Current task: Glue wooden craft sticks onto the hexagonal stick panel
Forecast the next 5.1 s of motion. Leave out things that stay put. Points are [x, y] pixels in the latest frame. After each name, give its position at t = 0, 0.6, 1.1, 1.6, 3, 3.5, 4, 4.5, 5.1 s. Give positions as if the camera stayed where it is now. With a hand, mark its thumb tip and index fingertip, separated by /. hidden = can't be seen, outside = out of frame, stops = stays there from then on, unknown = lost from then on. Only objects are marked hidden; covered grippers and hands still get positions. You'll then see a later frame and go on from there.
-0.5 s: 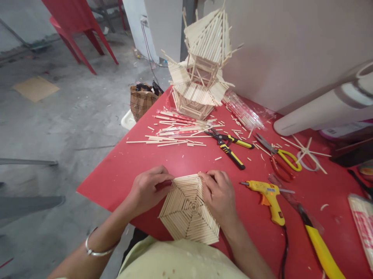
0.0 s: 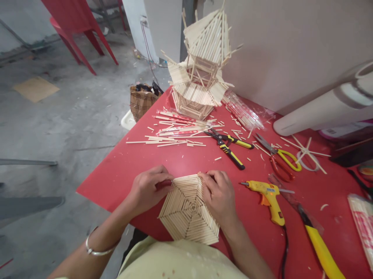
hexagonal stick panel: [189, 209] [190, 209] [190, 210] [190, 210] [190, 209] [190, 212] [190, 211] [188, 209] [186, 197]
left hand: [171, 184]/[174, 182] [170, 184]/[174, 181] [171, 184]/[174, 182] [171, 184]/[174, 183] [171, 185]/[172, 183] [175, 204]/[167, 183] [158, 207]/[152, 193] [172, 200]/[170, 189] [172, 137]/[176, 139]
right hand: [206, 181]/[199, 174] [206, 181]/[199, 174] [206, 181]/[198, 173] [206, 181]/[199, 174] [206, 179]/[202, 169] [204, 178]/[201, 170] [220, 192]/[220, 181] [216, 199]/[212, 188] [206, 140]/[204, 141]

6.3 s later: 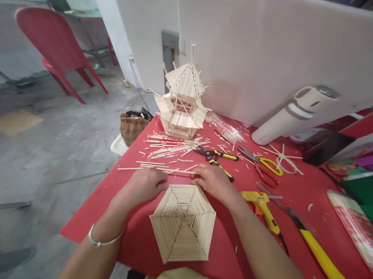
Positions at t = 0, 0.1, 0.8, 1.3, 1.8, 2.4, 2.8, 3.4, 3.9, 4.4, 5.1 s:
hexagonal stick panel: [184, 221] [184, 221] [186, 236] [186, 240] [169, 183] [142, 206] [188, 220] [183, 223] stops
wooden craft stick: [183, 171] [184, 170] [203, 184] [189, 143] [239, 206] [217, 145] [205, 191] [181, 180] [184, 181] [175, 221] [170, 173]
left hand: [165, 181]/[161, 188] [166, 178]/[162, 186] [172, 200]/[169, 202] [177, 205]/[173, 197] [145, 170]/[141, 158] [118, 188]/[115, 176] [173, 194]/[169, 187] [164, 185]/[169, 186] [164, 184]/[167, 188] [176, 185]/[175, 199] [163, 174]/[168, 175]
right hand: [194, 179]/[194, 180] [194, 176]/[196, 177] [211, 198]/[214, 213] [193, 161]/[189, 169] [232, 229]/[218, 233] [204, 161]/[193, 165] [227, 204]/[218, 200] [209, 191]/[210, 177] [198, 191]/[199, 181] [176, 209]/[174, 212] [191, 219]/[185, 215]

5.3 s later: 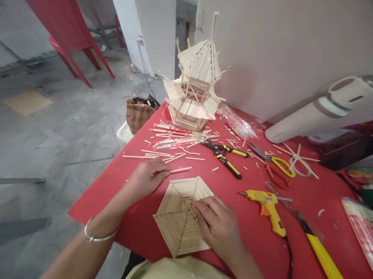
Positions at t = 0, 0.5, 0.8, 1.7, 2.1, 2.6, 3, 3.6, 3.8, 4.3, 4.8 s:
wooden craft stick: [177, 171] [178, 175] [179, 177] [187, 177] [187, 178] [187, 178] [186, 178] stops
left hand: [168, 170]/[172, 174] [168, 174]/[175, 178] [169, 175]/[177, 180] [171, 178]/[181, 180] [171, 176]/[182, 179] [170, 175]/[182, 179] [170, 175]/[179, 178] [168, 177]/[167, 185] stops
right hand: [199, 211]/[193, 205] [202, 205]/[196, 198] [205, 194]/[201, 187] [205, 183]/[201, 176] [206, 181]/[198, 174] [205, 181]/[198, 175] stops

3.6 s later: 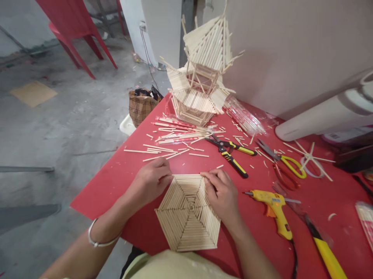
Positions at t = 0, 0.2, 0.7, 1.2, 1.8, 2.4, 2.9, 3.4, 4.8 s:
black and yellow cutting pliers: [228, 150] [228, 150] [228, 150] [228, 150] [228, 150] [227, 151] [269, 186] [225, 217] [211, 212]
wooden craft stick: [186, 175] [186, 175] [186, 176] [186, 175] [192, 165] [211, 163] [186, 142] [202, 151] [214, 178]
left hand: [170, 173]/[169, 181] [170, 174]/[169, 182] [170, 173]/[171, 180] [169, 173]/[170, 179] [176, 169]/[174, 174] [197, 179]/[188, 184] [176, 159]/[170, 161] [190, 169]/[181, 173] [190, 188]/[191, 199]
right hand: [208, 179]/[201, 174] [208, 179]/[201, 174] [208, 179]/[201, 174] [208, 179]/[201, 174] [251, 181]/[246, 173] [231, 166]/[234, 139] [294, 186]/[239, 186] [220, 249]/[205, 216] [213, 246]/[205, 194]

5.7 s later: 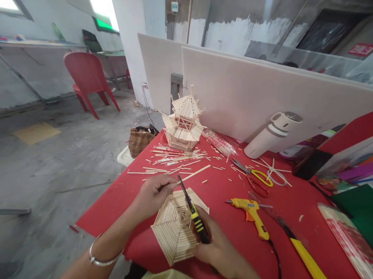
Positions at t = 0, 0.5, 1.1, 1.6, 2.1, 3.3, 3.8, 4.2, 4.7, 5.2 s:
black and yellow cutting pliers: [192, 209] [195, 204] [193, 197] [214, 168] stops
yellow hot glue gun: [250, 210] [250, 210] [250, 210] [250, 210] [250, 208] [210, 177] [207, 177] stops
wooden craft stick: [186, 178] [178, 178] [182, 165] [175, 166] [180, 168] [180, 183] [178, 182] [174, 184] [176, 182] [194, 229]
left hand: [175, 184]/[175, 193] [176, 178]/[177, 186] [183, 167]/[182, 173] [172, 170]/[171, 178] [177, 173]/[177, 179] [173, 186]/[174, 190] [170, 185]/[171, 190] [165, 186]/[163, 192] [167, 187]/[167, 192] [184, 217]/[191, 223]
right hand: [197, 252]/[184, 216] [196, 237]/[192, 208] [205, 220]/[201, 192] [213, 175]/[226, 166] [262, 223]/[261, 217] [211, 187]/[219, 181] [214, 184]/[217, 178] stops

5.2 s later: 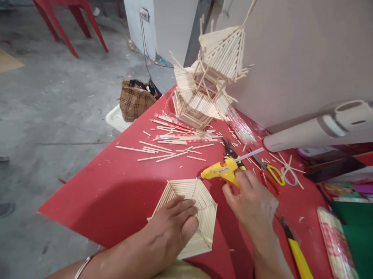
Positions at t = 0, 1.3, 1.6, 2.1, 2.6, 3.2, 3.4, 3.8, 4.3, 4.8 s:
yellow hot glue gun: [226, 170] [214, 169] [207, 170] [193, 167] [193, 167] [262, 206] [266, 216] [272, 219] stops
wooden craft stick: [204, 237] [206, 237] [207, 238] [208, 240] [208, 240] [199, 194] [196, 180] [192, 173] [192, 176] [192, 177]
left hand: [192, 221]/[198, 225] [193, 226]/[198, 221] [194, 228]/[195, 225] [194, 226]/[195, 226] [194, 226]/[195, 225] [189, 224]/[195, 229] [184, 188]/[181, 192] [181, 176]/[179, 180] [180, 176]/[179, 179] [183, 174]/[177, 180]
right hand: [233, 181]/[236, 173] [223, 179]/[223, 171] [216, 178]/[215, 172] [206, 176]/[203, 168] [205, 175]/[202, 167] [254, 214]/[264, 213] [263, 223]/[271, 222] [226, 211]/[229, 201] [209, 195]/[207, 184] [209, 186]/[203, 174]

